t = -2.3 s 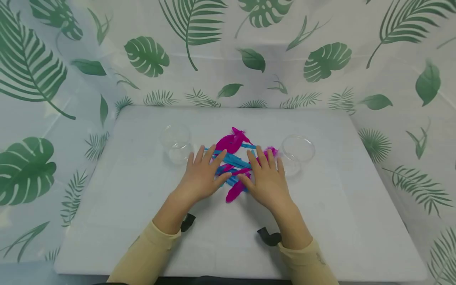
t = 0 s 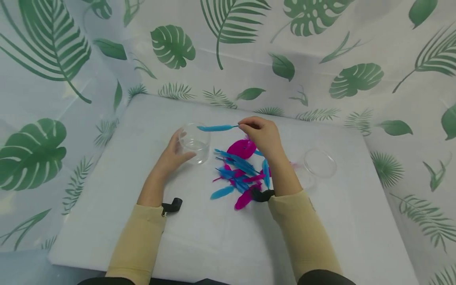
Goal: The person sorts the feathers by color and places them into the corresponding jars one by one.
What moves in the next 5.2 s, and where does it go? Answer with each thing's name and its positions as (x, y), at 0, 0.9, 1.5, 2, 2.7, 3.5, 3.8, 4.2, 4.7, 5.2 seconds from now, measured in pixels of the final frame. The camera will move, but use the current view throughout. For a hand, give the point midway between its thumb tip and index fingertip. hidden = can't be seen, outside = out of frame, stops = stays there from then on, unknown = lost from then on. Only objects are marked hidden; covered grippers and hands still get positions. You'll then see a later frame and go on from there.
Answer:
blue feather: (217, 128) (200, 142) stops
blue feather: (242, 164) (242, 164) (242, 164) (242, 163) (246, 157) (247, 156) (247, 148) (241, 128) (217, 120) (199, 134)
right hand: (248, 125) (220, 129) (267, 160) (265, 171) (266, 171) (269, 160) (273, 151) (268, 131) (244, 120) (224, 129)

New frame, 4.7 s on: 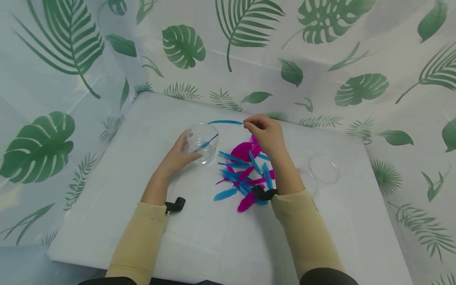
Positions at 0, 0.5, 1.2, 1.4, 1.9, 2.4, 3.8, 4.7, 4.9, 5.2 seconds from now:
blue feather: (226, 122) (206, 134) (198, 143) (199, 145) (205, 147) (205, 147) (205, 147) hidden hidden hidden
blue feather: (232, 158) (232, 158) (232, 158) (232, 158) (232, 158) (232, 157) (240, 149) (219, 132) (211, 136) (204, 141)
right hand: (253, 123) (231, 131) (215, 138) (217, 137) (252, 146) (252, 161) (261, 156) (245, 130) (236, 132) (225, 138)

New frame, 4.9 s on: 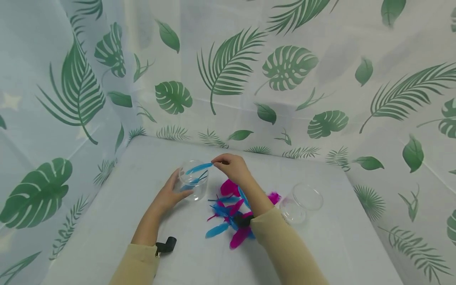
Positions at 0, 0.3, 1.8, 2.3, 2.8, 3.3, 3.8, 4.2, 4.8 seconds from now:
blue feather: (199, 168) (193, 174) (195, 182) (195, 182) (195, 182) (195, 182) hidden hidden hidden
blue feather: (254, 188) (254, 188) (254, 188) (254, 188) (257, 184) (260, 179) (263, 174) (261, 171) (239, 162)
right hand: (221, 163) (212, 169) (260, 183) (261, 187) (255, 187) (259, 189) (270, 175) (270, 161) (257, 159)

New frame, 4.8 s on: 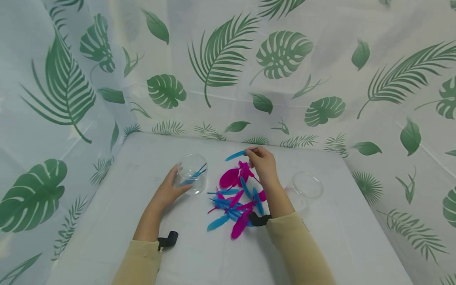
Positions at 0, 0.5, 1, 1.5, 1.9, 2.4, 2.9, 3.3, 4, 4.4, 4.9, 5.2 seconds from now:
blue feather: (236, 155) (204, 162) (193, 169) (193, 174) (193, 174) (193, 174) hidden hidden hidden hidden hidden hidden
blue feather: (258, 201) (258, 201) (258, 201) (258, 201) (258, 201) (258, 201) (253, 203) (260, 200) (253, 180) (237, 157) (210, 157) (198, 164)
right hand: (254, 151) (221, 156) (209, 163) (212, 162) (258, 169) (273, 218) (272, 217) (276, 214) (276, 188) (262, 163) (235, 157) (221, 160)

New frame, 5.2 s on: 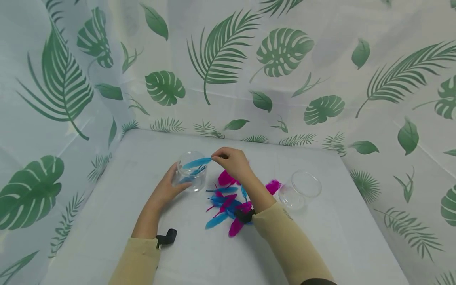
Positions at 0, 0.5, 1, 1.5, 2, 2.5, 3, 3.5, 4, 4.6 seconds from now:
blue feather: (197, 162) (190, 168) (191, 172) (192, 174) (192, 174) (192, 174) hidden hidden hidden hidden
blue feather: (244, 191) (244, 191) (244, 191) (244, 191) (243, 188) (247, 185) (252, 172) (242, 162) (224, 151) (204, 157)
right hand: (220, 158) (209, 163) (206, 165) (236, 156) (254, 200) (259, 197) (266, 180) (263, 165) (247, 152) (228, 154)

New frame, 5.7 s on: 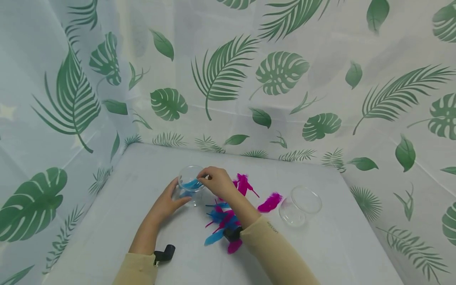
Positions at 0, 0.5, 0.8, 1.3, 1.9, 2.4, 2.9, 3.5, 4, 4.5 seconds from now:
blue feather: (224, 205) (224, 205) (224, 205) (220, 208) (226, 202) (230, 197) (234, 180) (217, 171) (201, 177) (195, 183)
right hand: (207, 179) (235, 171) (229, 190) (216, 206) (225, 200) (238, 182) (253, 165) (240, 162) (222, 165) (212, 173)

